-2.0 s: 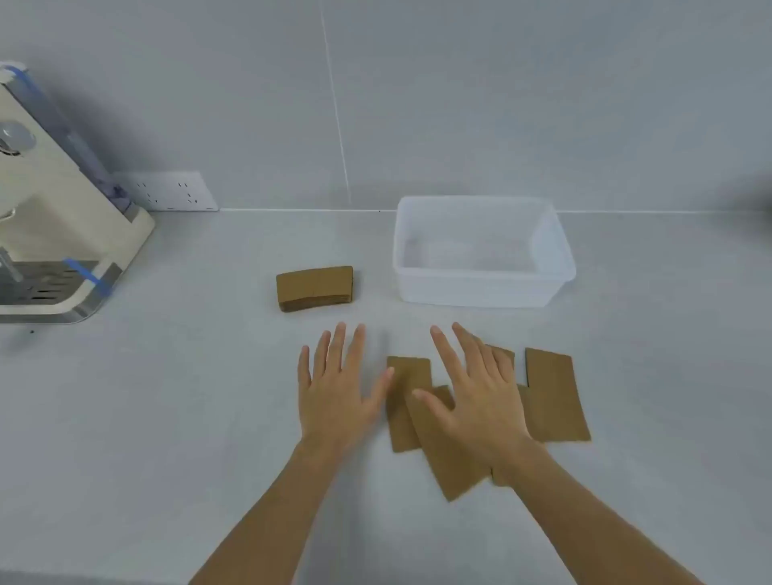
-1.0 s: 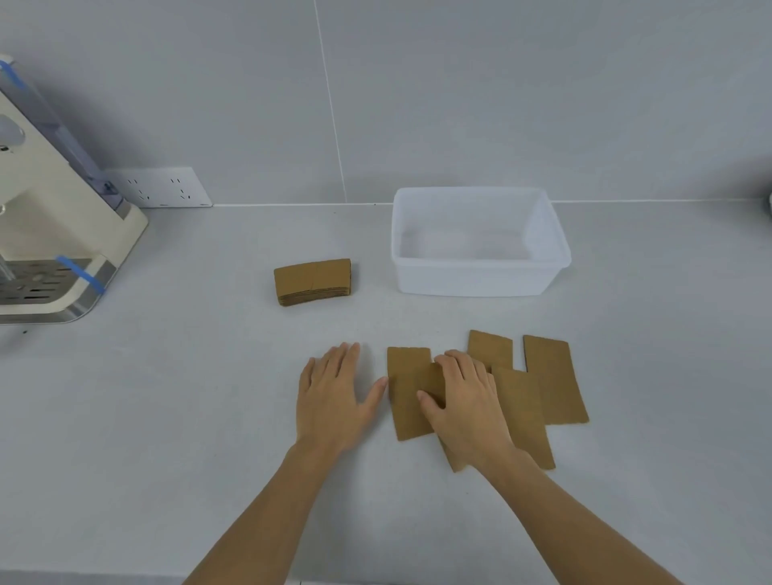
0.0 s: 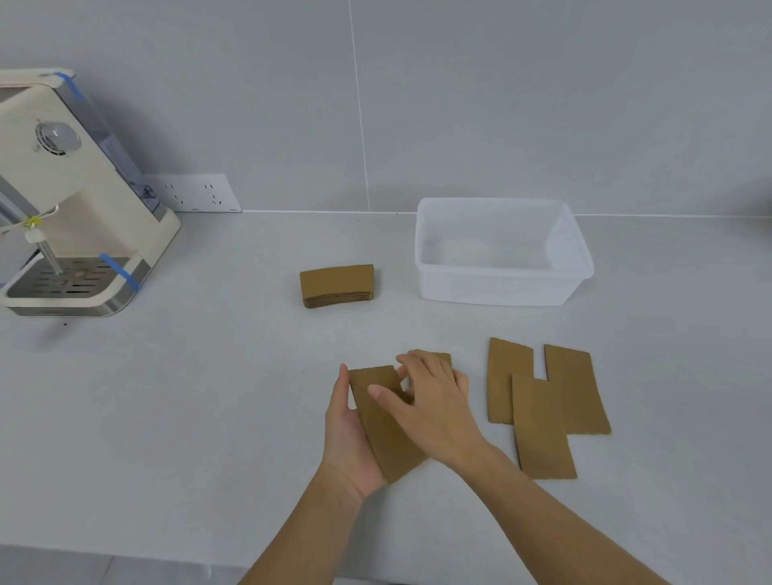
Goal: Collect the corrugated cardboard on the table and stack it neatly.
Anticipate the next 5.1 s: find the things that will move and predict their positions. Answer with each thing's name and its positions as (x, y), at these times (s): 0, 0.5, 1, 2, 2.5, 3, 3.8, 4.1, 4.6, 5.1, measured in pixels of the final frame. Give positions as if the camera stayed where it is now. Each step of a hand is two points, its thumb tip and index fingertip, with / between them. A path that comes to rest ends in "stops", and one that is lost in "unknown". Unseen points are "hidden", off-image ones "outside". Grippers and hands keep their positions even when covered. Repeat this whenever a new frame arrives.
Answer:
brown corrugated cardboard sleeve: (386, 422) (348, 403) (355, 398) hidden hidden hidden hidden hidden hidden hidden
brown corrugated cardboard sleeve: (432, 386) (427, 391) (425, 379) (421, 396) (462, 394) (462, 411) hidden hidden hidden hidden
brown corrugated cardboard sleeve: (542, 427) (542, 427) (542, 427) (542, 427) (538, 424) (542, 418) (474, 410) (479, 412) stops
left hand: (349, 361)/(412, 372) (307, 355)/(364, 348) (317, 348)/(371, 344) (407, 344)/(446, 355) (435, 340)/(469, 349) (432, 355)/(465, 361) (458, 358)/(493, 365) (479, 364)/(506, 369) (472, 359)/(494, 370) (473, 353)/(497, 365)
right hand: (373, 381)/(392, 352) (402, 389)/(447, 368) (414, 385)/(439, 350) (404, 402)/(414, 370) (522, 399)/(568, 382) (532, 422)/(558, 390) (460, 415)/(473, 377) (467, 418)/(474, 385) (557, 370)/(586, 361) (571, 394)/(594, 379)

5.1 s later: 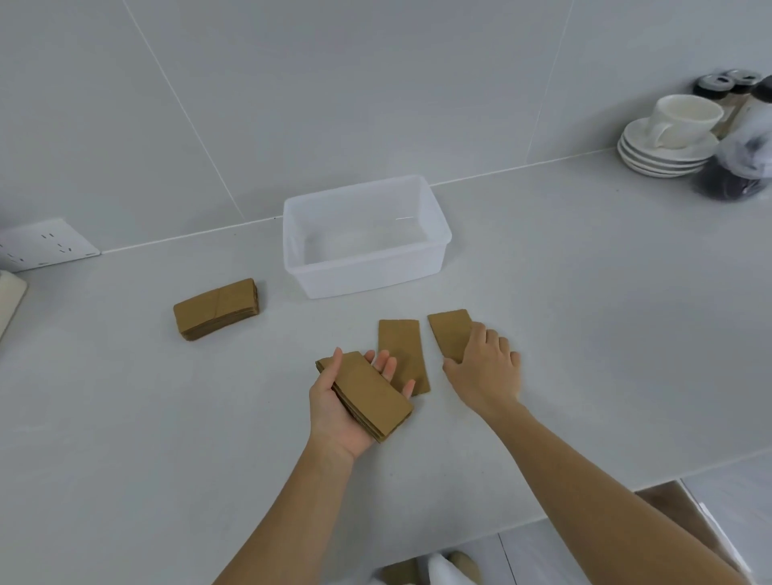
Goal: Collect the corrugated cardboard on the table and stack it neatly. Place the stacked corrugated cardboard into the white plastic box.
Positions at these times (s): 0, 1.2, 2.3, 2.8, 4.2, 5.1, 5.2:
brown corrugated cardboard sleeve: (458, 344) (295, 390) (298, 399) (275, 400) hidden hidden hidden
brown corrugated cardboard sleeve: (403, 355) (403, 355) (399, 357) (295, 360) (282, 429) (278, 326) (278, 326)
left hand: (348, 344)/(379, 347) (255, 349)/(306, 346) (257, 360)/(297, 354) (245, 352)/(301, 351) (287, 411)/(320, 388) (215, 345)/(264, 340) (236, 353)/(261, 341)
right hand: (452, 354)/(471, 334) (287, 406)/(297, 372) (392, 375)/(407, 357) (288, 386)/(299, 337) (276, 368)/(267, 354) (304, 295)/(302, 284) (304, 295)/(302, 285)

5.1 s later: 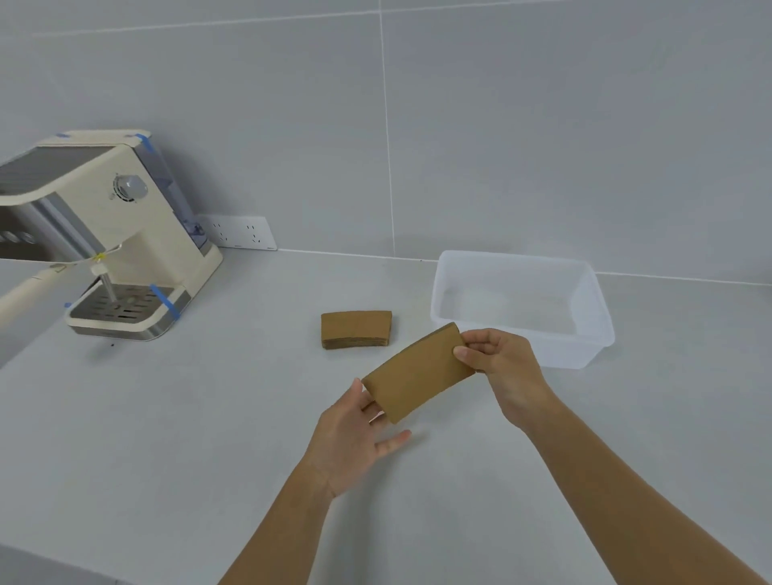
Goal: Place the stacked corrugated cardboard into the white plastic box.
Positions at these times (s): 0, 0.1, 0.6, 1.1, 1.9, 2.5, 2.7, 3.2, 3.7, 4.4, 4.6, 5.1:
brown corrugated cardboard sleeve: (417, 372) (418, 371) (403, 381) (358, 313) (349, 312) hidden hidden hidden hidden hidden hidden hidden
stack of brown cardboard sleeves: (357, 329) (357, 329) (357, 329) (357, 329) (357, 329) (352, 324) (351, 322) (351, 338) (348, 333) (346, 335) (346, 329) (345, 340)
left hand: (369, 373)/(399, 379) (384, 389)/(397, 379) (374, 405)/(374, 395) (331, 325)/(329, 322) (331, 320)/(322, 319) (343, 316)/(323, 320) (341, 323)/(333, 323) (340, 355)/(329, 323) (319, 311)/(329, 323) (318, 310)/(334, 318) (317, 311)/(331, 313) (320, 322)/(330, 330)
right hand: (452, 352)/(455, 342) (450, 351)/(453, 342) (433, 365)/(437, 355) (394, 308)/(400, 304) (381, 312)/(384, 314) (367, 316)/(383, 320) (361, 320)/(374, 323) (361, 353)/(373, 326) (377, 311)/(369, 323) (375, 309)/(366, 321) (375, 311)/(365, 311) (375, 320)/(363, 330)

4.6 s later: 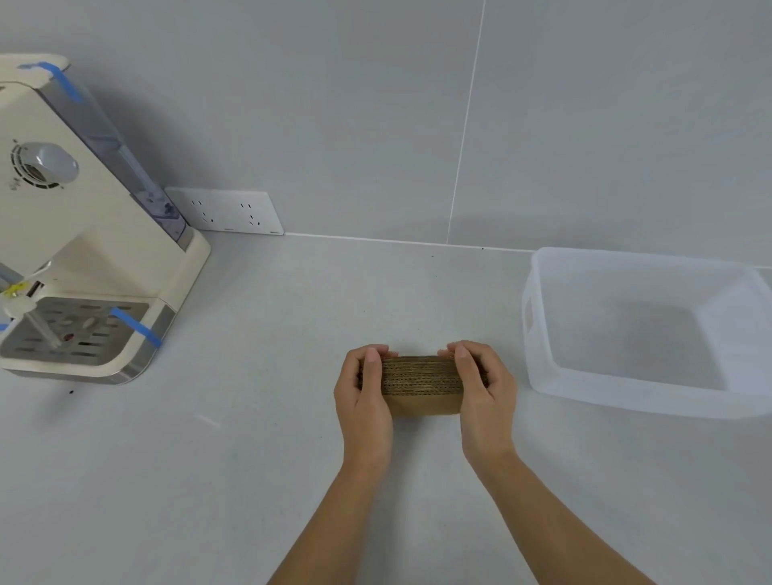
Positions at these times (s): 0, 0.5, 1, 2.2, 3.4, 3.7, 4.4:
stack of brown cardboard sleeves: (421, 385) (418, 398) (408, 397) (418, 396) (681, 241) (684, 286) (622, 304)
left hand: (370, 351)/(392, 354) (372, 364)/(390, 377) (392, 417)/(379, 366) (377, 417)/(376, 376) (611, 236)/(590, 232) (629, 278)/(626, 280) (590, 295)/(577, 297)
right hand: (456, 349)/(444, 353) (457, 363)/(441, 379) (457, 361)/(446, 384) (460, 422)/(460, 369) (745, 261)/(732, 238) (728, 295)/(724, 292) (659, 311)/(649, 308)

